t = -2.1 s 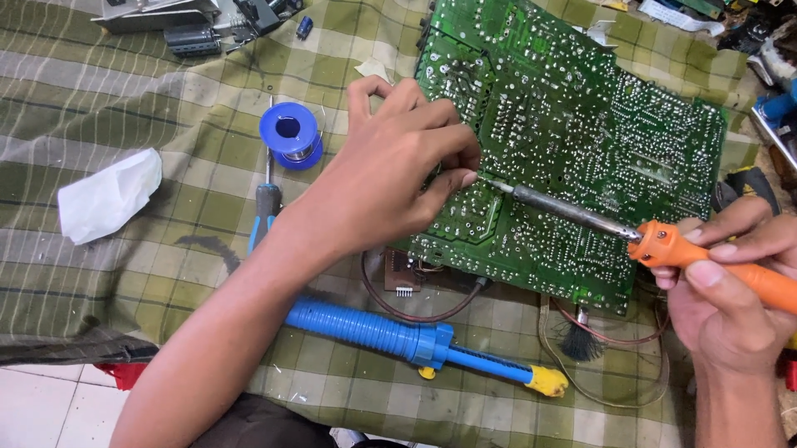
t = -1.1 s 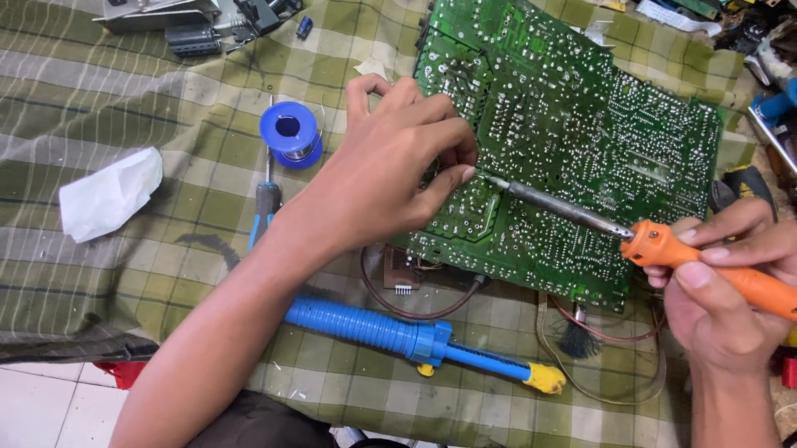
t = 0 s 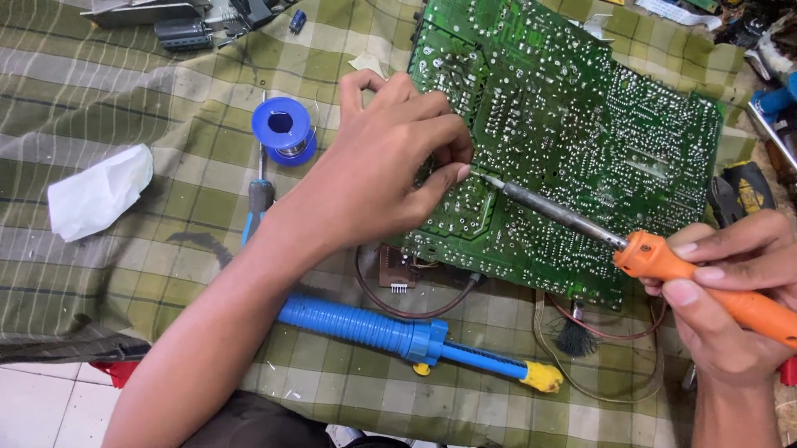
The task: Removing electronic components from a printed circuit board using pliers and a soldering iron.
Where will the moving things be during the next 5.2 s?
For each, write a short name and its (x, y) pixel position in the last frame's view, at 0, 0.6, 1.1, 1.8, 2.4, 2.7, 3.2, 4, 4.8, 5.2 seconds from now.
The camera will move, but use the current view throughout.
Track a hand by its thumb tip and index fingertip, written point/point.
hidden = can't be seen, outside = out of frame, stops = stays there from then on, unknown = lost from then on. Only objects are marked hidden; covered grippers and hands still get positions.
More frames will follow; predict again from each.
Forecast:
right hand: (677, 284)/(703, 284) (680, 283)/(689, 281) (678, 284)/(693, 283) (680, 283)/(694, 286) (677, 282)/(695, 282) (678, 284)/(699, 288) (680, 285)/(683, 274) (679, 283)/(688, 276) (679, 286)/(685, 274) (687, 282)/(682, 263)

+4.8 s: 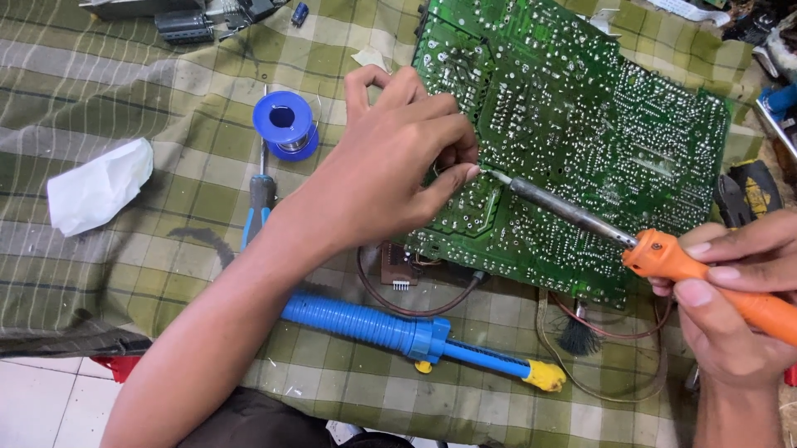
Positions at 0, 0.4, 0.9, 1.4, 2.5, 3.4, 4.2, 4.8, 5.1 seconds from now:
orange-handled soldering iron: (649, 254) (655, 251) (662, 250) (663, 250) (670, 252) (669, 250) (673, 250) (696, 252) (779, 228)
left hand: (475, 172)/(463, 166) (475, 173)/(462, 166) (475, 174)/(460, 165) (475, 176)/(459, 165) (493, 156)/(474, 136) (470, 171)/(446, 176) (469, 183)/(450, 188) (485, 180)/(456, 183) (498, 201)/(474, 188)
right hand: (685, 285)/(691, 273) (694, 282)/(688, 262) (703, 283)/(700, 263) (702, 284)/(688, 259) (716, 287)/(700, 260) (710, 283)/(700, 262) (713, 283)/(716, 290) (736, 276)/(775, 283) outside

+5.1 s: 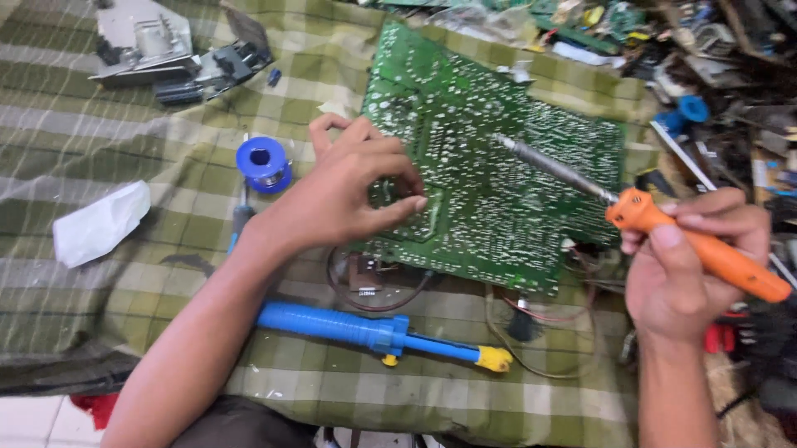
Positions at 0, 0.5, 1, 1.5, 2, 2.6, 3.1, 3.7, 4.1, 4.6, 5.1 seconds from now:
orange-handled soldering iron: (629, 209) (730, 117) (751, 90) outside outside outside outside hidden hidden hidden hidden
yellow and black cutting pliers: (648, 193) (648, 193) (648, 193) (648, 193) (648, 193) (772, 180) (532, 200) (550, 204) (578, 204) (550, 206) (502, 212)
left hand: (430, 207)/(414, 200) (284, 237)/(306, 243) (336, 212)/(337, 212) (443, 194)/(437, 194) (438, 184)/(430, 172) (435, 184)/(431, 171) (426, 169)/(420, 158) (435, 184)/(433, 176) (430, 184)/(428, 173) (434, 185)/(429, 175) (437, 185)/(432, 176)
right hand: (669, 224)/(697, 227) (779, 117)/(789, 136) (788, 69)/outside outside (658, 231)/(692, 226) (767, 195)/(789, 192) (513, 239)/(553, 216) (563, 230)/(571, 216) (593, 216)/(574, 226) (536, 239)/(547, 238) (494, 238)/(524, 245)

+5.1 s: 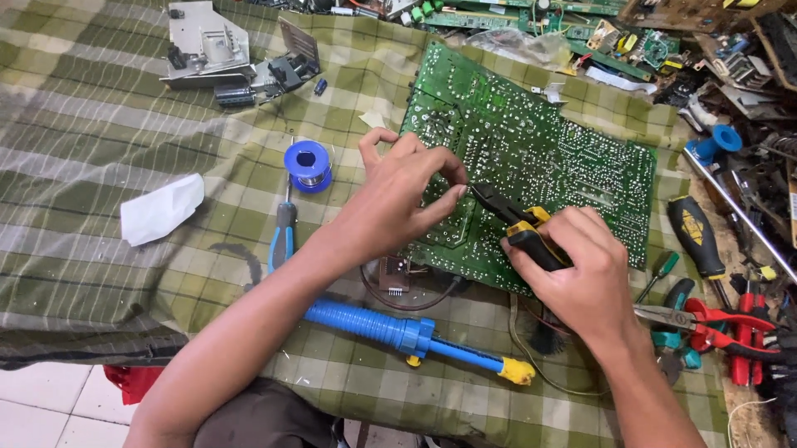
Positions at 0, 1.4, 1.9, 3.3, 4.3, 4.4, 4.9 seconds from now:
left hand: (465, 192)/(461, 183) (464, 195)/(461, 184) (465, 196)/(462, 185) (465, 201)/(462, 190) (465, 200)/(464, 190) (466, 201)/(463, 191) (468, 209)/(463, 197)
right hand: (512, 243)/(539, 251) (509, 237)/(537, 247) (507, 236)/(537, 249) (523, 233)/(545, 251) (516, 239)/(544, 257) (526, 247)/(558, 239) (528, 257)/(544, 211)

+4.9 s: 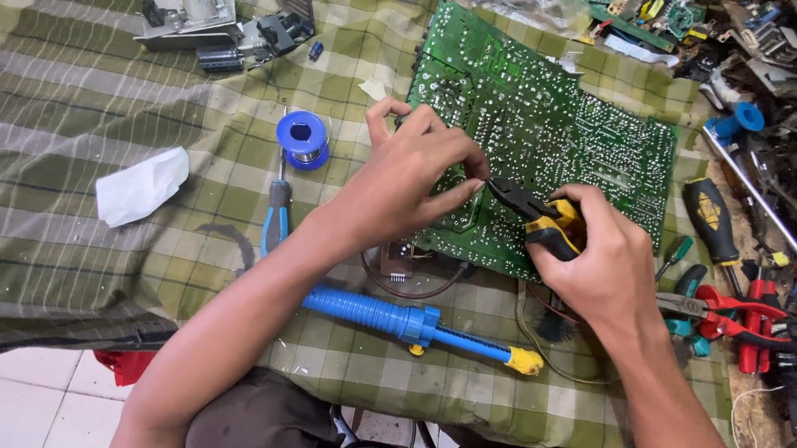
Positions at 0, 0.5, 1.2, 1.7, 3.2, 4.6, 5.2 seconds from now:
yellow and black cutting pliers: (542, 215) (546, 214) (555, 203) (547, 202) (543, 208) (567, 198) (546, 201)
right hand: (541, 243)/(561, 194) (546, 239)/(568, 198) (560, 211)/(579, 240) (548, 219)/(570, 240) (537, 223)/(566, 243) (558, 221)/(583, 228) (540, 225)/(563, 231)

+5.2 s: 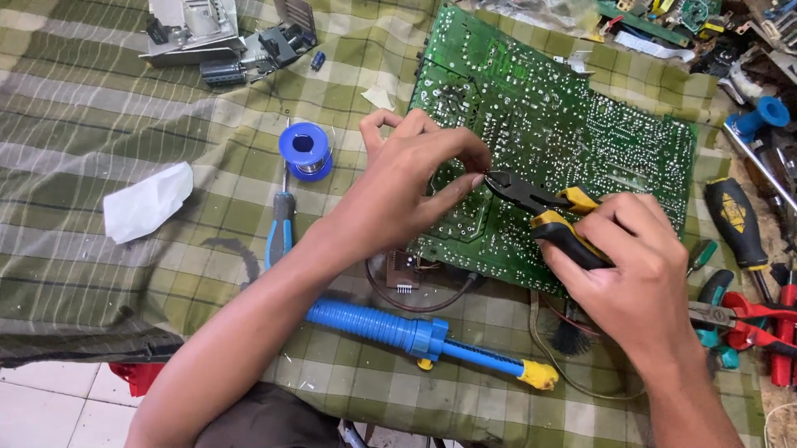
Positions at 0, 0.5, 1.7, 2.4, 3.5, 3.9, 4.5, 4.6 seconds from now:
yellow and black cutting pliers: (555, 208) (573, 206) (550, 211) (546, 211) (545, 215) stops
left hand: (485, 185)/(485, 173) (487, 186)/(509, 175) (481, 185)/(478, 172) (478, 182)/(477, 169) (479, 183)/(479, 167) (482, 188)/(481, 170) (486, 192)/(480, 182) (484, 197)/(482, 182)
right hand: (550, 233)/(574, 239) (563, 230)/(589, 233) (547, 228)/(571, 242) (543, 230)/(566, 244) (540, 230)/(570, 251) (544, 248)/(565, 199) (545, 250)/(577, 200) (544, 242)/(596, 200)

